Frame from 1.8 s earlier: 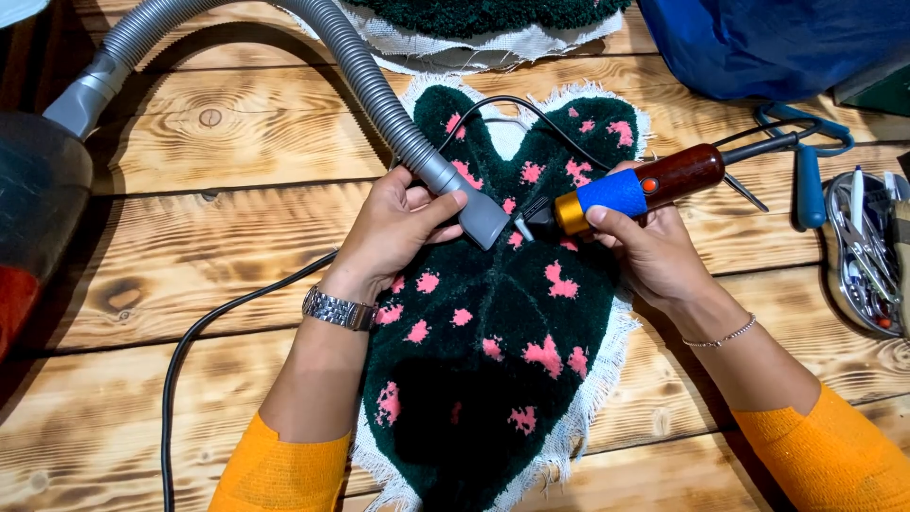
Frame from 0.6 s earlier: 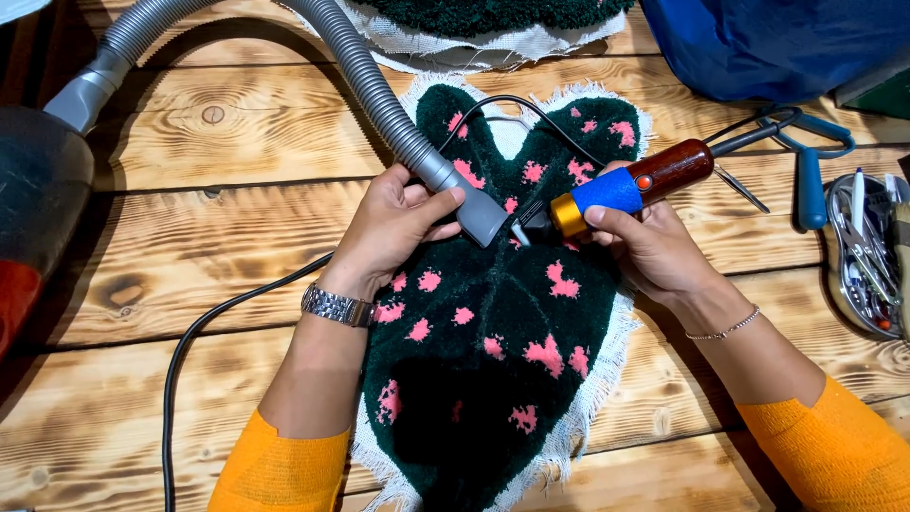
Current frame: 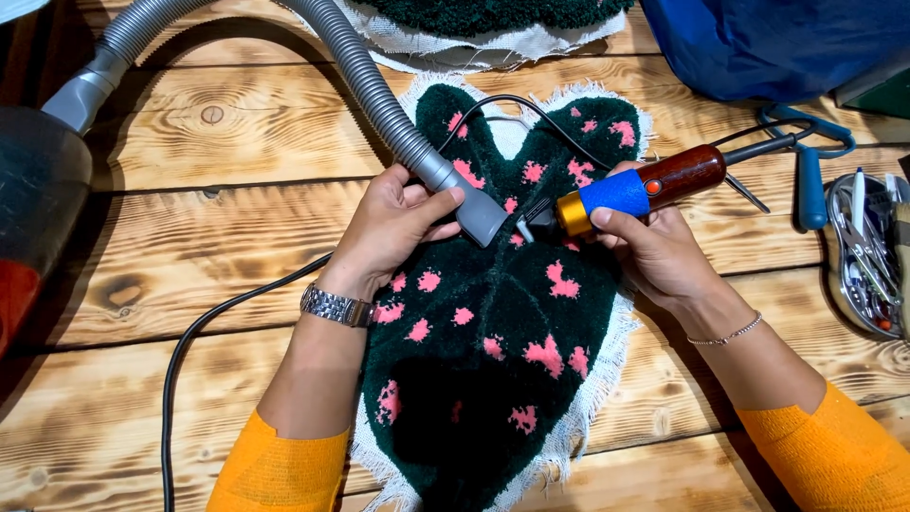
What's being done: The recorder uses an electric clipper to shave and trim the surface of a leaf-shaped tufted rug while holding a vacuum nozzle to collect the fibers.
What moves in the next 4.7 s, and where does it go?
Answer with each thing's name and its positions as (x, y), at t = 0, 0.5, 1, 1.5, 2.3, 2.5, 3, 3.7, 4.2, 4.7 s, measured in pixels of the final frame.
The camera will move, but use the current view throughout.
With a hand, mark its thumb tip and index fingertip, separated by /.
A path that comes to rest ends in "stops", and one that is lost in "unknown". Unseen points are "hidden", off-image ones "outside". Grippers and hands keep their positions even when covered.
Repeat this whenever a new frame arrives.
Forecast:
maroon electric clipper with blue tape: (630, 192) (620, 195) (644, 188) (627, 191) (627, 192) (622, 193) (627, 192) (620, 199) (652, 188) (646, 185)
grey vacuum nozzle with ribbed hose: (452, 186) (452, 188) (465, 190) (452, 194) (449, 193) (449, 193) (448, 190) (448, 190) (465, 195) (487, 208)
left hand: (456, 192)/(449, 177) (455, 191)/(447, 175) (475, 200)/(466, 181) (459, 208)/(452, 186) (453, 205)/(449, 181) (454, 204)/(448, 182) (453, 203)/(447, 182) (452, 203)/(445, 182) (471, 210)/(464, 189) (496, 224)/(485, 195)
right hand: (596, 217)/(611, 182) (585, 221)/(597, 186) (613, 206)/(622, 179) (593, 217)/(606, 183) (592, 217)/(606, 184) (587, 217)/(602, 182) (591, 213)/(604, 181) (583, 222)/(599, 189) (626, 199)/(624, 192) (624, 190)/(626, 194)

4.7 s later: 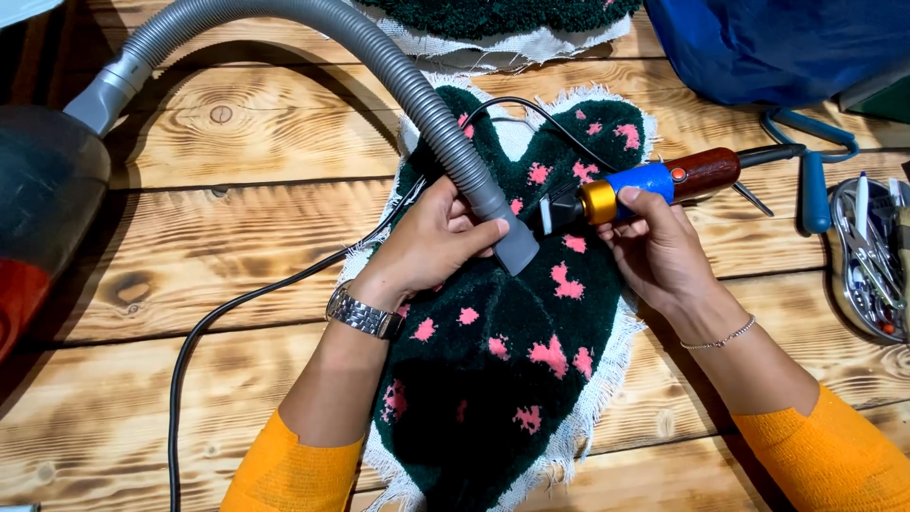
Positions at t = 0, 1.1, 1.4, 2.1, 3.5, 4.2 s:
maroon electric clipper with blue tape: (651, 186) (622, 199) stops
grey vacuum nozzle with ribbed hose: (492, 208) (452, 194) stops
left hand: (500, 223)/(490, 195) (457, 207)/(451, 185) (458, 208)/(453, 185) (457, 206)/(451, 184) stops
right hand: (629, 191)/(631, 195) (585, 222)/(601, 194) (589, 218)/(600, 190) stops

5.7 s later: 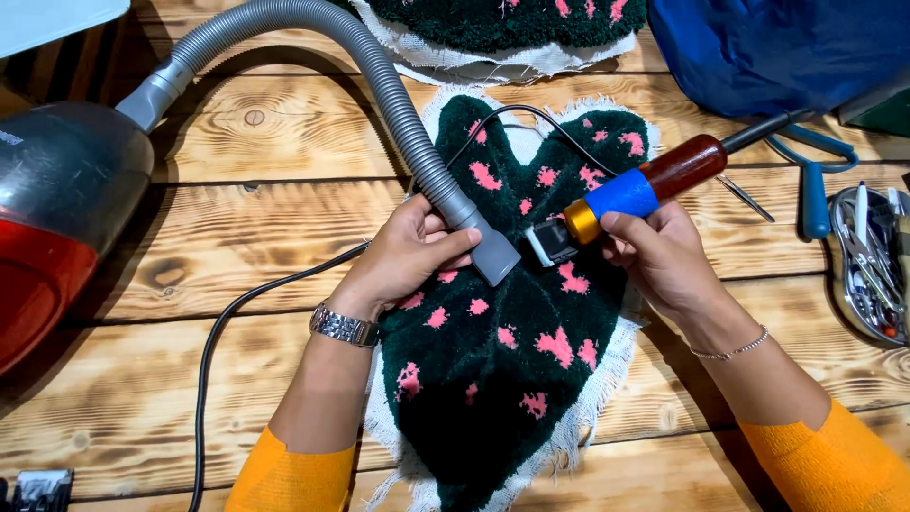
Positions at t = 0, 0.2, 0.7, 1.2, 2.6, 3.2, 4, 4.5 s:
maroon electric clipper with blue tape: (636, 191) (631, 202) (614, 212) (607, 208) (581, 191) (574, 186) (595, 183) (588, 191)
right hand: (607, 216)/(616, 214) (598, 227)/(619, 201) (576, 242)/(600, 202) (576, 238)/(595, 200) (560, 218)/(565, 181) (557, 214)/(561, 176) (577, 206)/(580, 180) (567, 219)/(573, 185)

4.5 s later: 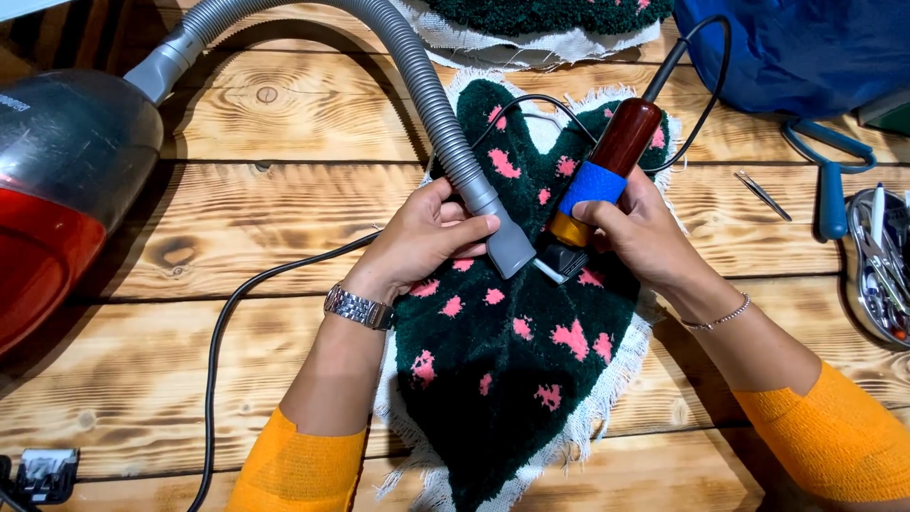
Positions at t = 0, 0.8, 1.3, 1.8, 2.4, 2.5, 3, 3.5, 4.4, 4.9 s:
maroon electric clipper with blue tape: (603, 181) (593, 180) (598, 177) (650, 156) (674, 169) (675, 170) (655, 172) (608, 173) (596, 170) (581, 177)
grey vacuum nozzle with ribbed hose: (485, 206) (493, 220) (489, 217) (500, 215) (497, 174) (498, 175) (481, 185) (488, 202) stops
left hand: (491, 222)/(489, 199) (505, 241)/(497, 217) (502, 237)/(490, 210) (508, 232)/(492, 203) (497, 182)/(504, 172) (497, 181)/(502, 173) (494, 194)/(483, 172) (501, 216)/(488, 192) stops
right hand: (581, 209)/(588, 174) (575, 207)/(579, 168) (586, 203)/(582, 170) (647, 160)/(624, 163) (687, 156)/(636, 153) (689, 156)/(639, 153) (633, 183)/(626, 188) (575, 199)/(587, 172) (564, 193)/(575, 173) (553, 201)/(561, 179)

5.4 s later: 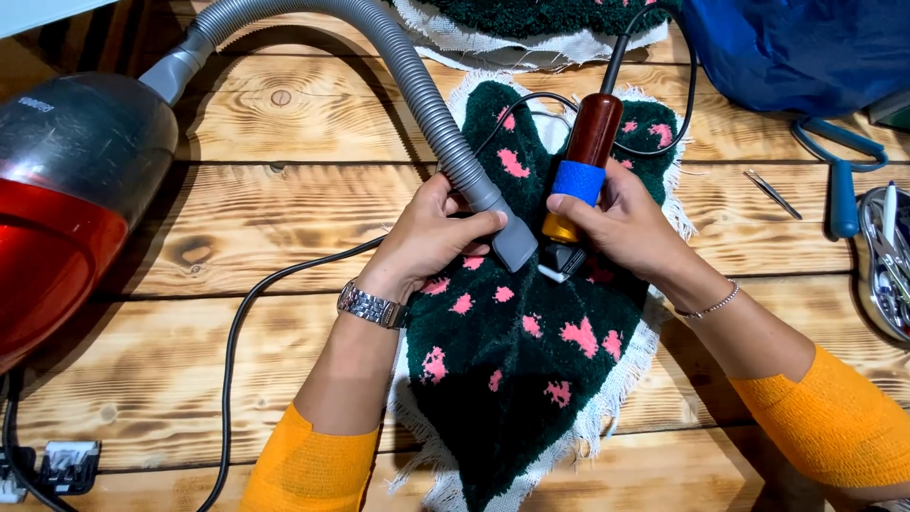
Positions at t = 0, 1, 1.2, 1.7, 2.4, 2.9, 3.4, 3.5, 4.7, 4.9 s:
maroon electric clipper with blue tape: (582, 175) (576, 180) (583, 169) (571, 183) (566, 188) (570, 185) (569, 188) (573, 182) (559, 203) (566, 193)
right hand: (551, 202)/(561, 175) (549, 209)/(557, 180) (553, 200)/(564, 167) (544, 214)/(551, 182) (541, 221)/(546, 184) (544, 217)/(548, 179) (543, 222)/(548, 182) (545, 219)/(551, 181) (536, 238)/(535, 199) (543, 229)/(544, 189)

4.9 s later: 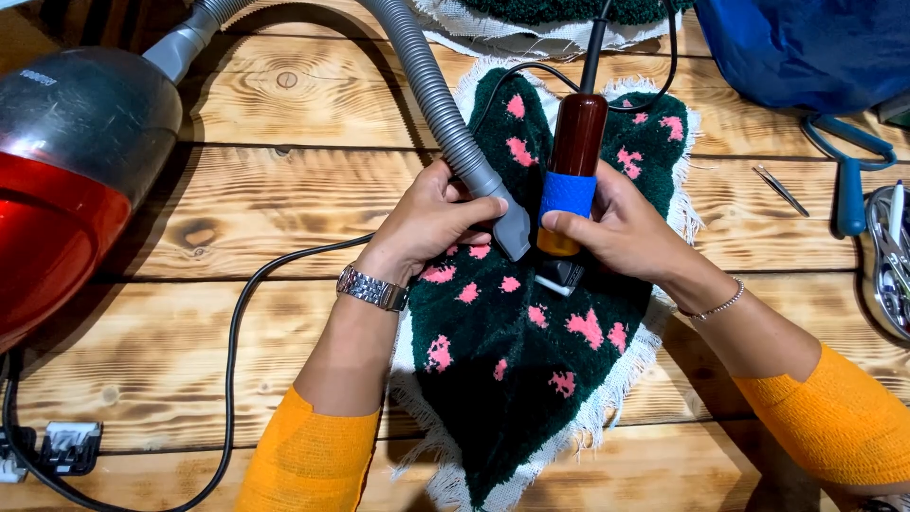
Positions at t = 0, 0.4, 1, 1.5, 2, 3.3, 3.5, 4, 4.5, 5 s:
maroon electric clipper with blue tape: (572, 185) (563, 193) (570, 201) (673, 174) (677, 166) (667, 194) (670, 208) (740, 228) (686, 257) (678, 255)
grey vacuum nozzle with ribbed hose: (489, 191) (487, 191) (488, 191) (506, 231) (508, 263) (501, 220) (501, 217) (513, 193) (518, 180) (508, 173)
left hand: (501, 205)/(487, 178) (501, 205)/(488, 180) (501, 207)/(487, 186) (521, 247)/(503, 218) (522, 278)/(502, 248) (521, 229)/(496, 206) (517, 225)/(496, 201) (526, 204)/(512, 179) (532, 192)/(522, 168) (519, 182)/(509, 156)
right hand: (547, 221)/(549, 181) (540, 230)/(540, 188) (556, 232)/(551, 188) (666, 168)/(647, 160) (663, 164)/(647, 163) (619, 218)/(647, 186) (617, 225)/(648, 200) (698, 238)/(696, 233) (641, 261)/(659, 248) (632, 255)/(643, 253)

